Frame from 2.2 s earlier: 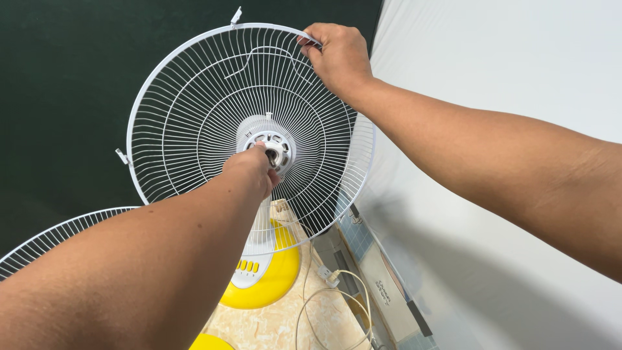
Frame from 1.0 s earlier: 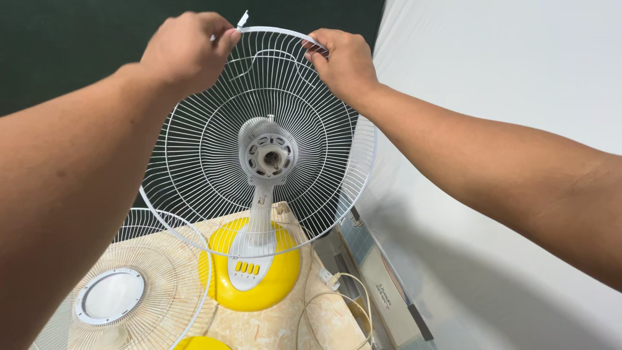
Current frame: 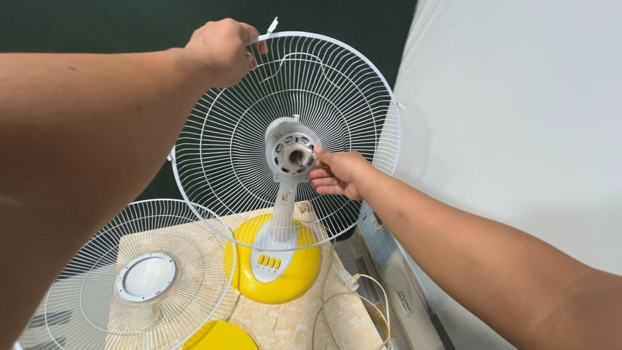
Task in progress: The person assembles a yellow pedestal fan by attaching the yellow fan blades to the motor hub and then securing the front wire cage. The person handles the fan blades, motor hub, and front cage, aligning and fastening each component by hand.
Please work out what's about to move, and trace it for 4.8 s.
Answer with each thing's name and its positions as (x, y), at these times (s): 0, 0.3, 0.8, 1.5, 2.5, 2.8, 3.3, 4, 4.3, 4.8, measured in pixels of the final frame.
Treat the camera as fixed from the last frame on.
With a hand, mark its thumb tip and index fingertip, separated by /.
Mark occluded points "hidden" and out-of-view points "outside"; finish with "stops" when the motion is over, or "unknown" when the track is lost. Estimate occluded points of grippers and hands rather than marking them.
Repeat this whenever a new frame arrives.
right hand: (315, 150)/(317, 166) (306, 145)/(305, 165) (313, 151)/(300, 159) (305, 146)/(308, 164) (302, 144)/(313, 153) (304, 143)/(312, 154) (308, 146)/(308, 161) (309, 154)/(309, 153) (308, 162)/(309, 164) (294, 142)/(303, 148)

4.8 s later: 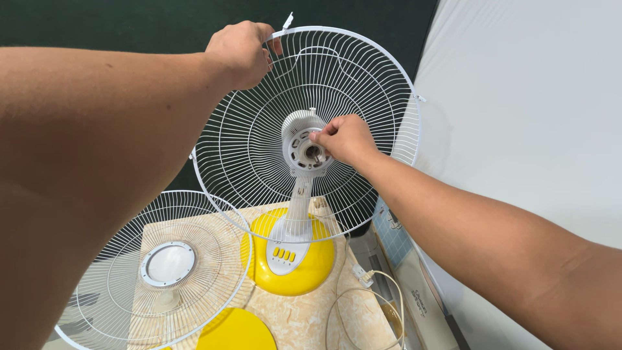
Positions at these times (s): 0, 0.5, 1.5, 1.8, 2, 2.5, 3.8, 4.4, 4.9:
right hand: (311, 139)/(321, 145) (323, 140)/(324, 147) (323, 151)/(325, 152) (324, 155)/(325, 154) (322, 158)/(324, 160) (326, 135)/(328, 147) (330, 145)/(329, 158) (319, 134)/(326, 155) (329, 140)/(328, 161)

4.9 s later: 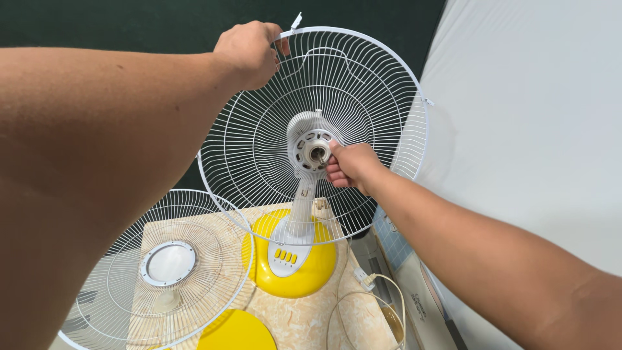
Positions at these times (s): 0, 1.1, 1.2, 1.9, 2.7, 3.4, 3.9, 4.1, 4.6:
left hand: (272, 65)/(279, 55) (269, 63)/(279, 55) (266, 62)/(278, 55) (268, 64)/(278, 56) (266, 64)/(279, 56) (272, 69)/(279, 58) (245, 81)/(249, 66) (227, 97)/(238, 88) (217, 108)/(230, 108)
right hand: (332, 141)/(331, 162) (313, 180)/(324, 178) (319, 176)/(328, 171) (317, 167)/(329, 157) (317, 170)/(324, 143) (308, 166)/(333, 159) (310, 174)/(325, 131) (309, 170)/(316, 132) (311, 171)/(315, 137)

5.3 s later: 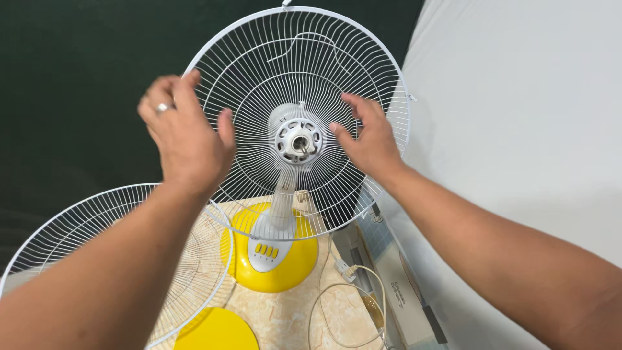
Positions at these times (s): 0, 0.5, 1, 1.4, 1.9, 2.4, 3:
white wire rear fan guard: (296, 126) (290, 126) (284, 125) (274, 124) (264, 121) (272, 125) (268, 129)
white plastic lock nut: (300, 143) (300, 143) (300, 143) (300, 143) (289, 141) (295, 144) (285, 147)
left hand: (224, 119)/(192, 77) (172, 117)/(170, 97) (175, 117)/(158, 81) (257, 157)/(268, 171) (263, 137)/(290, 159) (278, 123)/(286, 145) (272, 134)/(288, 145)
right hand: (334, 127)/(345, 96) (381, 60)/(389, 37) (382, 64)/(372, 62) (382, 66)/(371, 62) (379, 66)/(368, 60) (381, 68)/(370, 62) (374, 72)/(364, 67)

